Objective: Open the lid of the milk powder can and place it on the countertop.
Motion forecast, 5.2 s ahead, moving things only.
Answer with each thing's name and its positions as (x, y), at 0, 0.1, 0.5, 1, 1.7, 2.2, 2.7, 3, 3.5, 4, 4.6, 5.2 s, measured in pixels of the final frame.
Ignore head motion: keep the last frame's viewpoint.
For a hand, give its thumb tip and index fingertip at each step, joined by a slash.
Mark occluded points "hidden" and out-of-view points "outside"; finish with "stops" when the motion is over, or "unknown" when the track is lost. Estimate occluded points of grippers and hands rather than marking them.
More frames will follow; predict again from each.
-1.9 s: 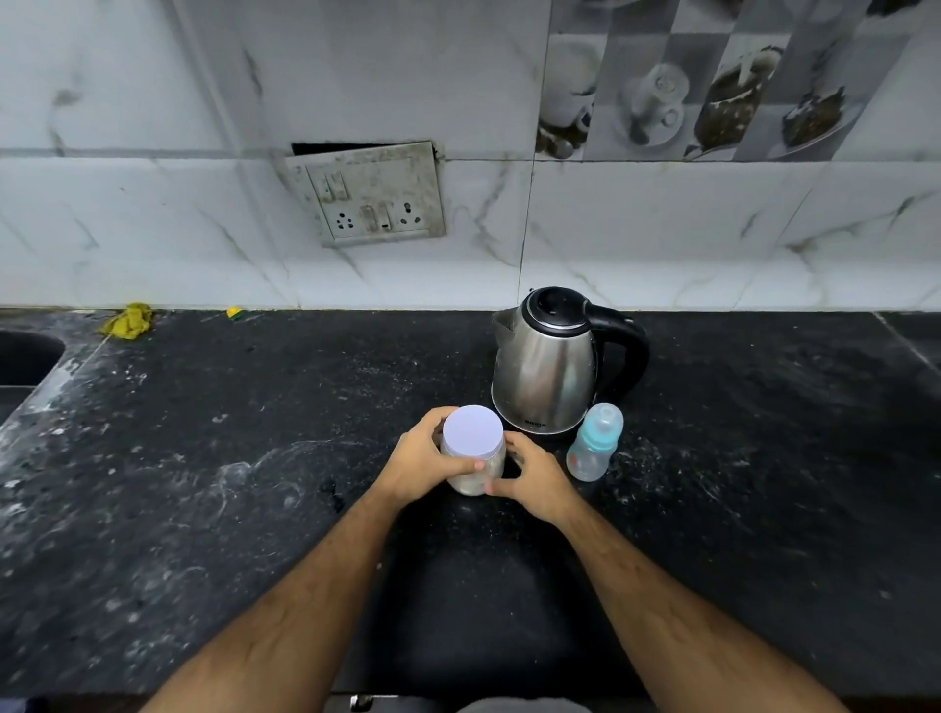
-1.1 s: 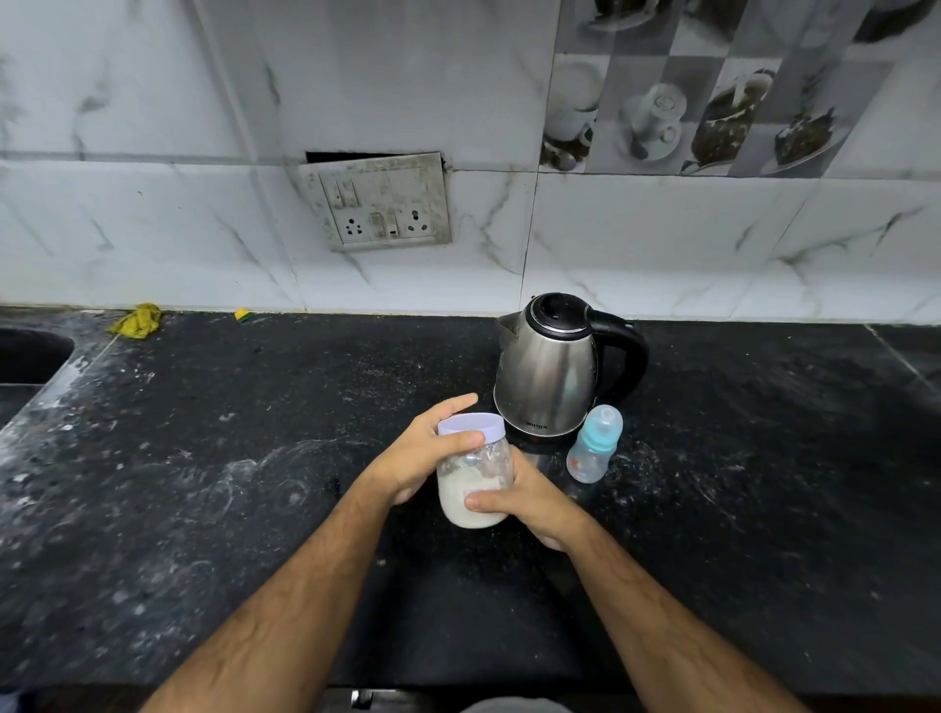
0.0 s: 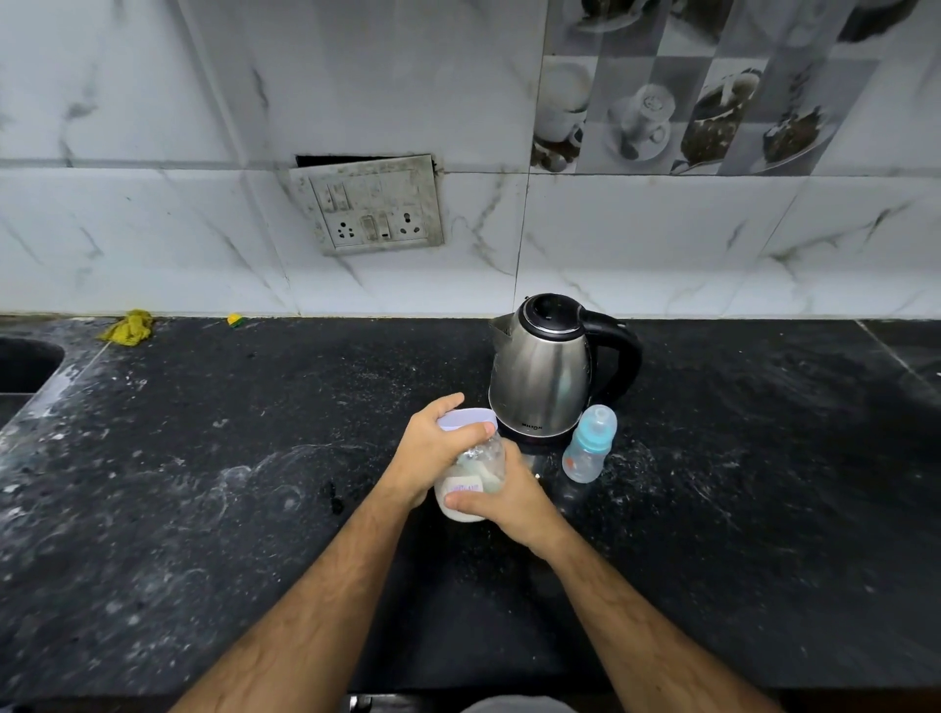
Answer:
clear milk powder jar: (470, 476) (470, 474) (475, 473) (480, 459) (486, 457) (476, 466) (468, 474) (475, 470) (469, 473) (459, 478) (434, 472) (438, 475)
round lavender lid: (468, 422) (465, 419) (468, 423) (473, 413) (479, 409) (470, 418) (457, 419) (400, 436) (380, 469) (374, 482) (372, 490) (377, 490)
small mint green scoop: hidden hidden hidden hidden hidden hidden hidden (473, 461) (467, 464) (455, 467) (428, 465) (430, 466)
left hand: (491, 426)/(466, 395) (491, 425)/(463, 392) (467, 439)/(459, 402) (460, 429)/(445, 388) (469, 429)/(456, 379) (480, 444)/(479, 394) (478, 436)/(462, 422) (395, 412)/(414, 433) (367, 473)/(372, 472) (361, 482)/(348, 490) (360, 488)/(345, 488) (369, 501)/(353, 487)
right hand: (447, 504)/(478, 445) (456, 503)/(475, 447) (465, 503)/(477, 447) (469, 489)/(486, 432) (474, 481)/(494, 427) (469, 495)/(485, 433) (456, 508)/(479, 443) (465, 507)/(489, 448) (460, 514)/(484, 454) (443, 519)/(474, 459) (424, 520)/(446, 457) (437, 517)/(447, 462)

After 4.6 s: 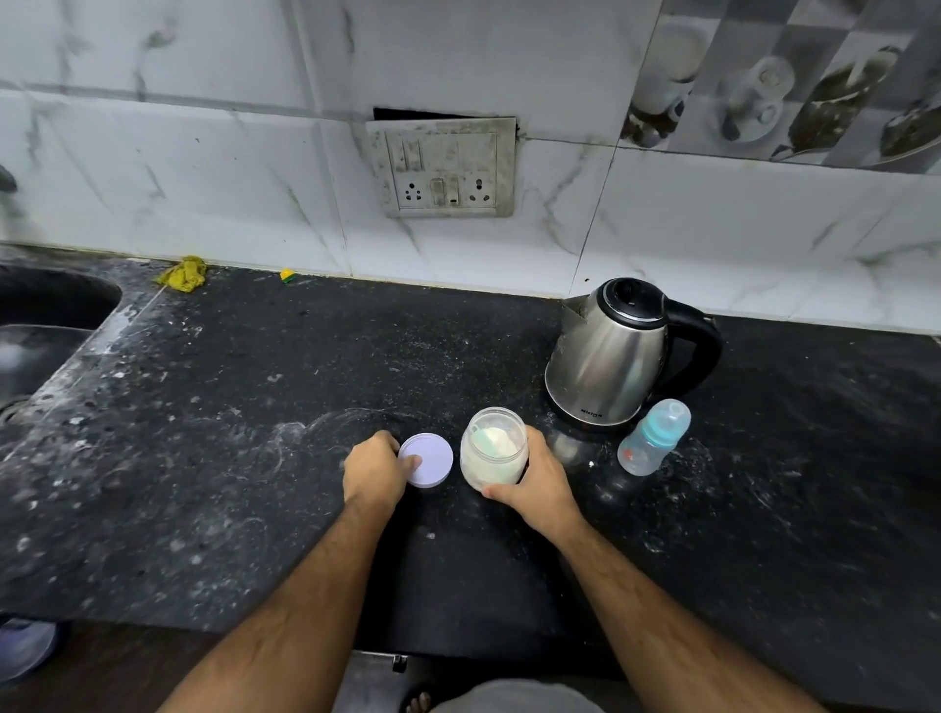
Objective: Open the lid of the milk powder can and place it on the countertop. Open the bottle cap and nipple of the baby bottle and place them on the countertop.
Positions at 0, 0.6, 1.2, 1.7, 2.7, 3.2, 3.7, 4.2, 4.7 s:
clear baby bottle body: (643, 453) (643, 453) (643, 453) (643, 453) (659, 482) (680, 487) (695, 490) (691, 491) (687, 490)
clear dome bottle cap: (669, 416) (669, 416) (669, 416) (669, 416) (678, 424) (664, 409) (623, 463) (628, 464) (656, 477)
bottle nipple with blue ring: (660, 432) (660, 432) (660, 432) (660, 432) (675, 451) (704, 449) (719, 454) (712, 452) (708, 436)
left hand: (414, 458)/(399, 456) (423, 471)/(407, 456) (480, 501)/(478, 501) (609, 483)/(606, 461) (692, 443)/(674, 412) (678, 422)/(657, 393) (634, 486)/(618, 443) (642, 478)/(609, 428) (707, 448)/(706, 429)
right hand: (482, 497)/(507, 436) (497, 495)/(509, 442) (552, 496)/(564, 457) (648, 486)/(665, 472) (647, 480)/(653, 450) (669, 481)/(689, 457) (685, 485)/(705, 459) (680, 488)/(698, 458) (690, 488)/(678, 467)

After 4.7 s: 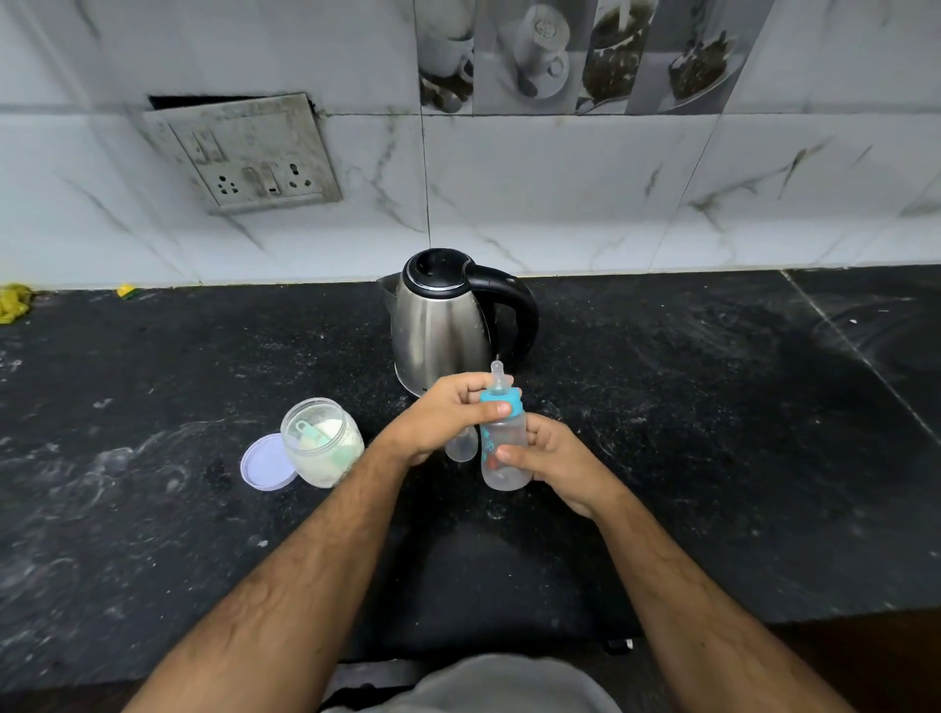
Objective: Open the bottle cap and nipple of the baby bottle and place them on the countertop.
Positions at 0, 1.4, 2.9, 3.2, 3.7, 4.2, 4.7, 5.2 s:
clear baby bottle body: (504, 453) (512, 426) (506, 442) (506, 447) (516, 446) (513, 448) (509, 452) (433, 479)
bottle nipple with blue ring: (500, 397) (501, 377) (493, 391) (492, 398) (446, 404) (427, 459) (424, 456) (412, 463)
left hand: (508, 409)/(516, 390) (521, 389)/(512, 376) (502, 401)/(508, 375) (504, 410)/(502, 396) (464, 419)/(448, 390) (440, 478)/(430, 443) (434, 473)/(413, 432) (395, 515)/(401, 481)
right hand: (496, 450)/(488, 431) (489, 427)/(504, 404) (486, 443)/(491, 414) (484, 452)/(495, 424) (499, 460)/(514, 427) (496, 465)/(511, 434) (494, 471)/(505, 434) (421, 504)/(431, 459)

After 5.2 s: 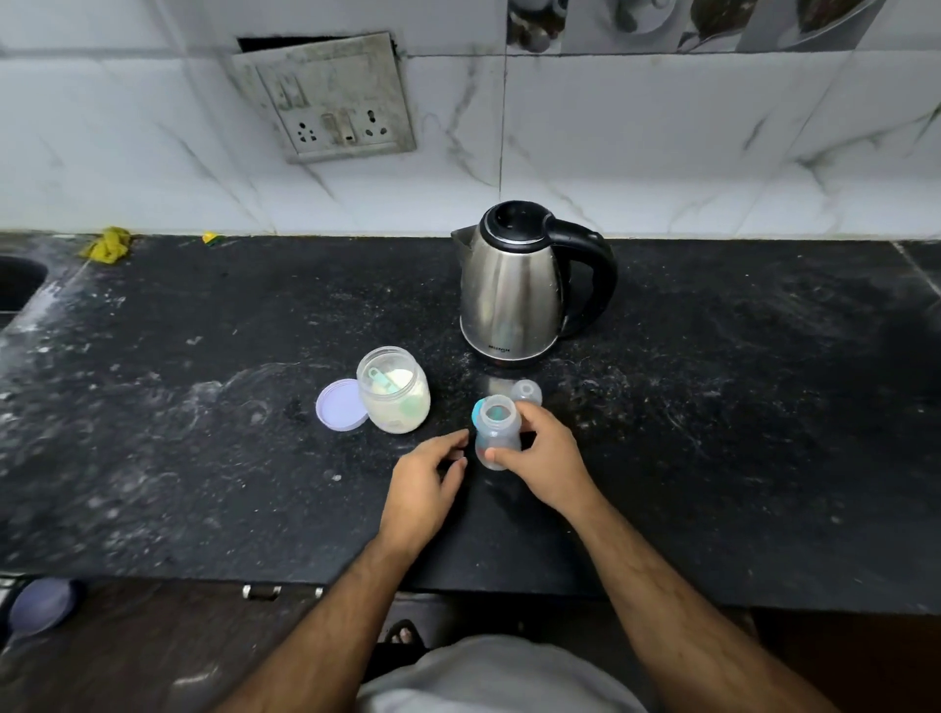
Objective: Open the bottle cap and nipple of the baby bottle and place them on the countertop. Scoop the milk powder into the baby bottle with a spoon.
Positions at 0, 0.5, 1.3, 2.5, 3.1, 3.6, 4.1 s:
clear baby bottle body: (498, 434) (456, 437) stops
small mint green scoop: (384, 382) (384, 382) (384, 382) hidden hidden hidden (413, 371)
left hand: (460, 464)/(466, 433) (421, 474)/(441, 433) (373, 435)/(354, 414) (413, 422)/(396, 361) (414, 422)/(398, 359) (418, 418)/(401, 358) (417, 415)/(400, 357)
right hand: (487, 456)/(497, 415) (447, 459)/(454, 420) (486, 421)/(482, 407) (401, 365)/(376, 368) (411, 369)/(412, 371) (410, 366)/(412, 364) (432, 351)/(417, 359)

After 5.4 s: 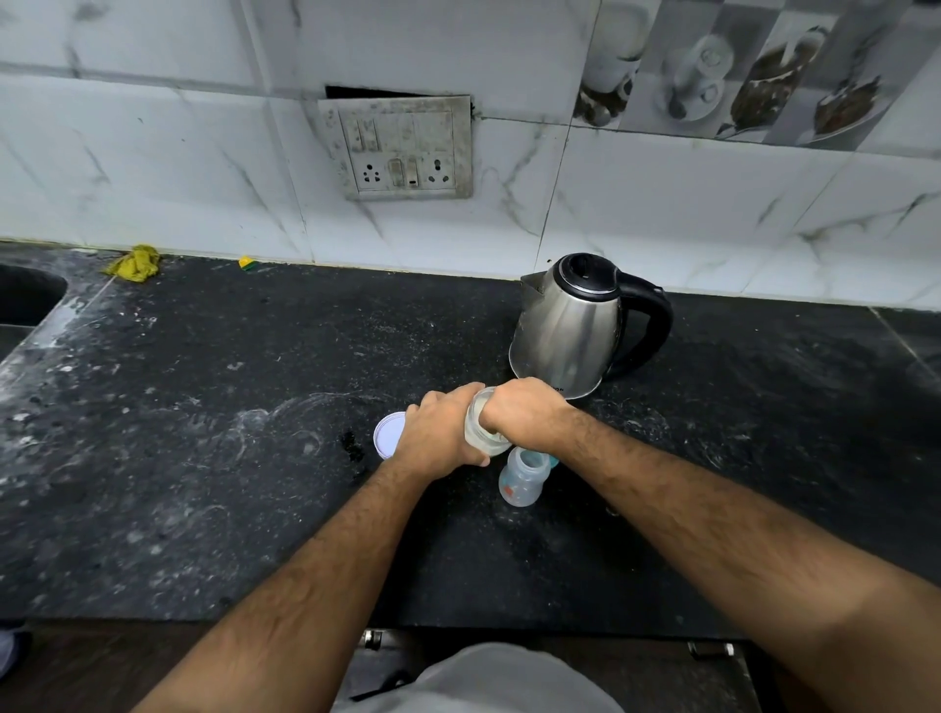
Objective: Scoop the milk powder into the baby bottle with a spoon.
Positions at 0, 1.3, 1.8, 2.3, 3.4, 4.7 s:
small mint green scoop: hidden (499, 399) (497, 399) (517, 398) (551, 457) (551, 459)
left hand: (490, 462)/(487, 391) (488, 450)/(474, 386) (489, 451)/(469, 389) (488, 458)/(433, 386) (540, 494)/(528, 448) (539, 494)/(529, 449)
right hand: (506, 424)/(509, 427) (529, 398)/(525, 399) (526, 398)/(521, 401) (549, 405)/(546, 403) (580, 474)/(571, 465) (585, 485)/(578, 477)

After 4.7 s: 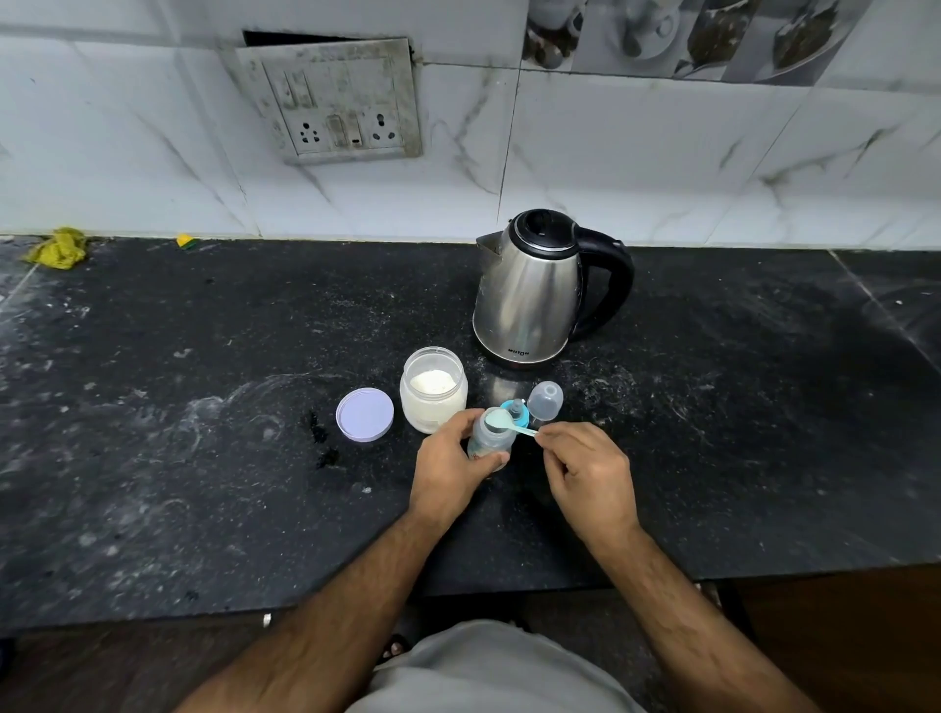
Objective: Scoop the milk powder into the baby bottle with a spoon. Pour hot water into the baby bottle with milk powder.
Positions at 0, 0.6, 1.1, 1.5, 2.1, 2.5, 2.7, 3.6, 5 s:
clear milk powder jar: (434, 390) (434, 390) (434, 390) (430, 393) (429, 392) (402, 391) stops
small mint green scoop: (512, 425) (514, 396) (438, 369) (436, 385) (423, 382) stops
left hand: (506, 460)/(494, 417) (484, 448)/(458, 417) (432, 420)/(393, 376) (435, 420)/(410, 370) (418, 416)/(403, 375) (390, 415)/(377, 374) (389, 418)/(365, 381) (512, 459)/(493, 414) (506, 449)/(495, 408)
right hand: (551, 448)/(543, 440) (545, 412)/(540, 403) (469, 354)/(454, 358) (446, 366)/(432, 372) (476, 380)/(458, 380) (451, 384)/(429, 382) (452, 373)/(435, 369) (605, 312)/(624, 285) (592, 291)/(598, 285)

